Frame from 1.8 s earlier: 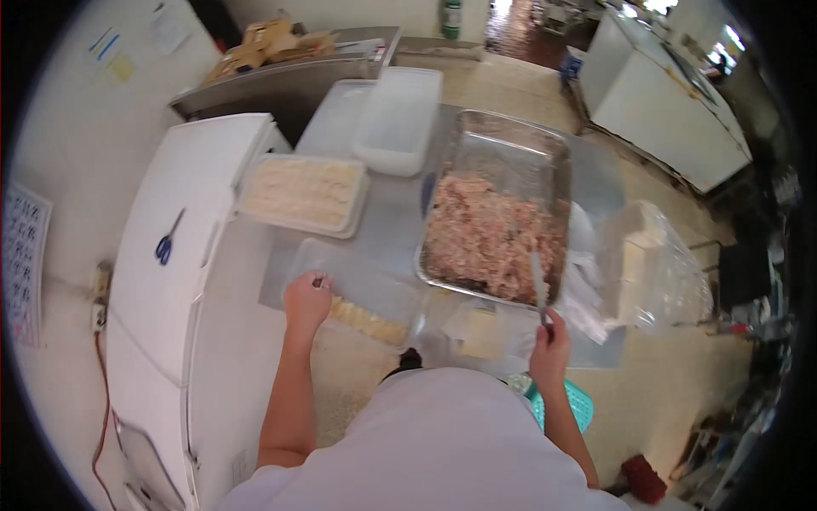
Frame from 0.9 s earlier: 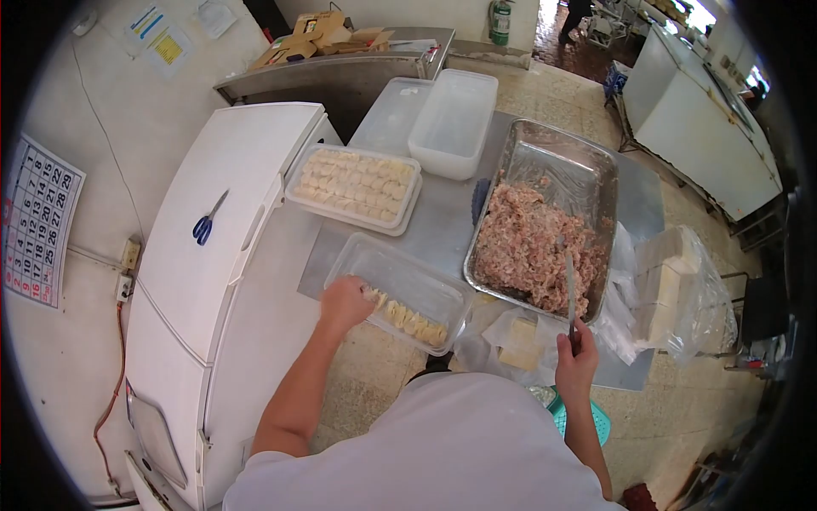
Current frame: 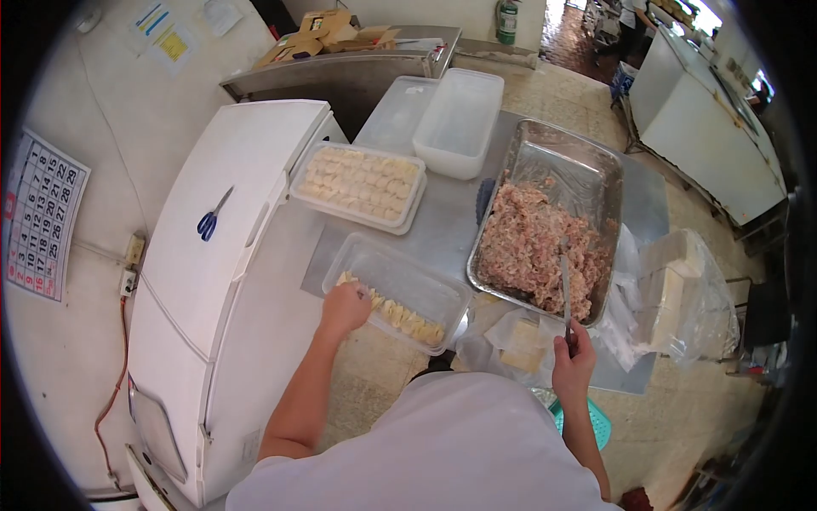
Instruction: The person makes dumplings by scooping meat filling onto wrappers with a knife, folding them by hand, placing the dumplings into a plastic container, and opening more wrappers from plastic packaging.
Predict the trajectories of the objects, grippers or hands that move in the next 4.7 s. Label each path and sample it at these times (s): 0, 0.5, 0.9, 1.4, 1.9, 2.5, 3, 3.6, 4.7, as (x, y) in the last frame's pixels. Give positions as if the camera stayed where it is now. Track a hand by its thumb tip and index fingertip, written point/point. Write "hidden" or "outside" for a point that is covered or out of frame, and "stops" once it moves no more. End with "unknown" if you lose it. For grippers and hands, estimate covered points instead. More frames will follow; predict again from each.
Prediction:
table knife: (567, 299) (557, 299) (556, 298) (570, 297) (593, 311) (601, 321) (594, 347) (562, 354) (584, 349)
dumpling wrapper: hidden hidden (525, 344) (525, 344) (525, 344) (524, 346) (519, 346) (488, 310) (513, 339)
left hand: (369, 298)/(366, 296) (380, 317)/(381, 309) (371, 314)/(378, 307) (330, 291)/(329, 284) (533, 363)/(531, 350) (534, 357)/(533, 350) (529, 344)/(525, 344) (483, 301)/(496, 297) (516, 323)/(525, 325)
right hand: (559, 339)/(568, 323) (552, 339)/(560, 322) (552, 338)/(560, 323) (564, 337)/(570, 321) (588, 345)/(597, 330) (594, 355)/(603, 341) (586, 351)/(587, 346) (556, 357)/(556, 354) (589, 367)/(588, 360)

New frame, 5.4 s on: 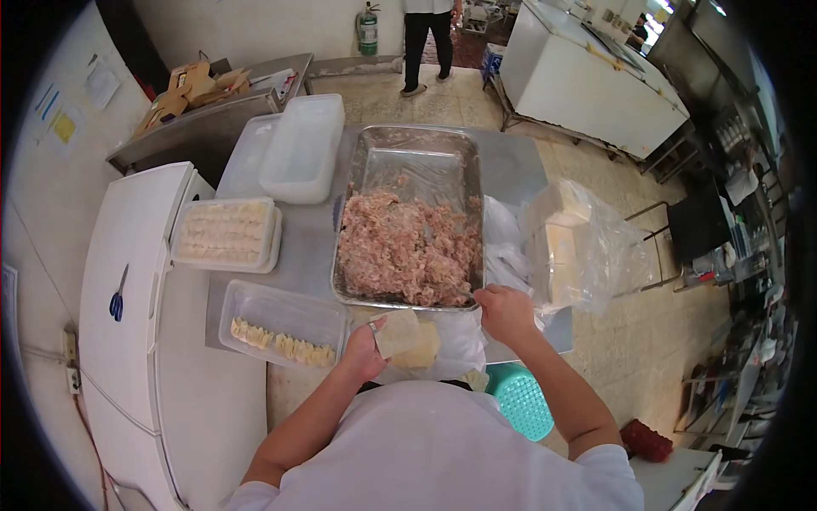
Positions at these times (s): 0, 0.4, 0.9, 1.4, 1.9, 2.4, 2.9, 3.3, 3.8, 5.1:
table knife: (467, 301) (457, 307) (438, 298) (445, 299) (489, 303) (445, 309) (431, 305) (430, 314) (452, 322) (285, 317)
dumpling wrapper: (397, 332) (391, 330) (413, 287) (418, 286) (410, 285) (419, 279) (402, 277) (404, 279) (382, 311) (264, 333)
left hand: (381, 316)/(398, 314) (370, 313)/(390, 310) (386, 276)/(406, 269) (394, 264)/(419, 269) (390, 268)/(408, 269) (401, 260)/(429, 264) (380, 257)/(408, 260) (406, 314)/(409, 299) (396, 332)/(382, 319) (255, 345)/(250, 347)
right hand: (487, 304)/(481, 302) (483, 311)/(479, 311) (465, 322)/(452, 304) (475, 325)/(459, 305) (509, 326)/(503, 317) (476, 343)/(462, 321) (465, 338)/(450, 319) (449, 339)/(440, 321) (469, 346)/(462, 325) (271, 340)/(270, 339)

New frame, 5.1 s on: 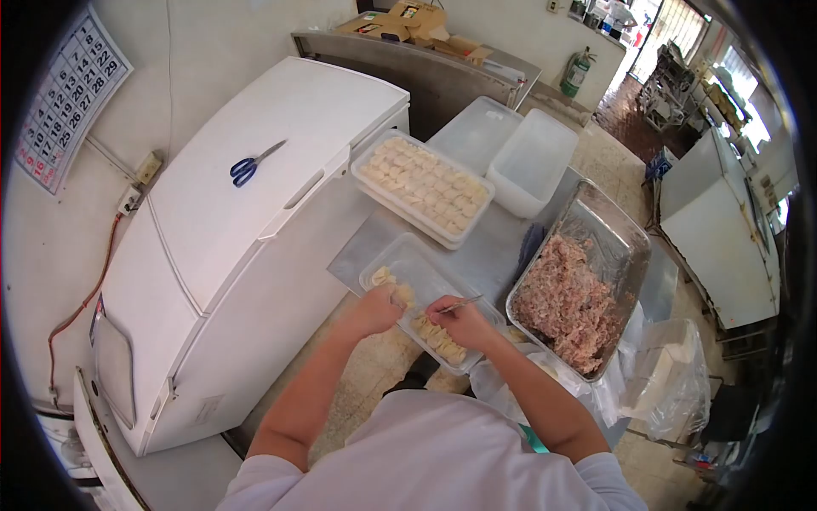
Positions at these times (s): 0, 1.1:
left hand: (406, 309)/(396, 306) (416, 321)/(413, 307)

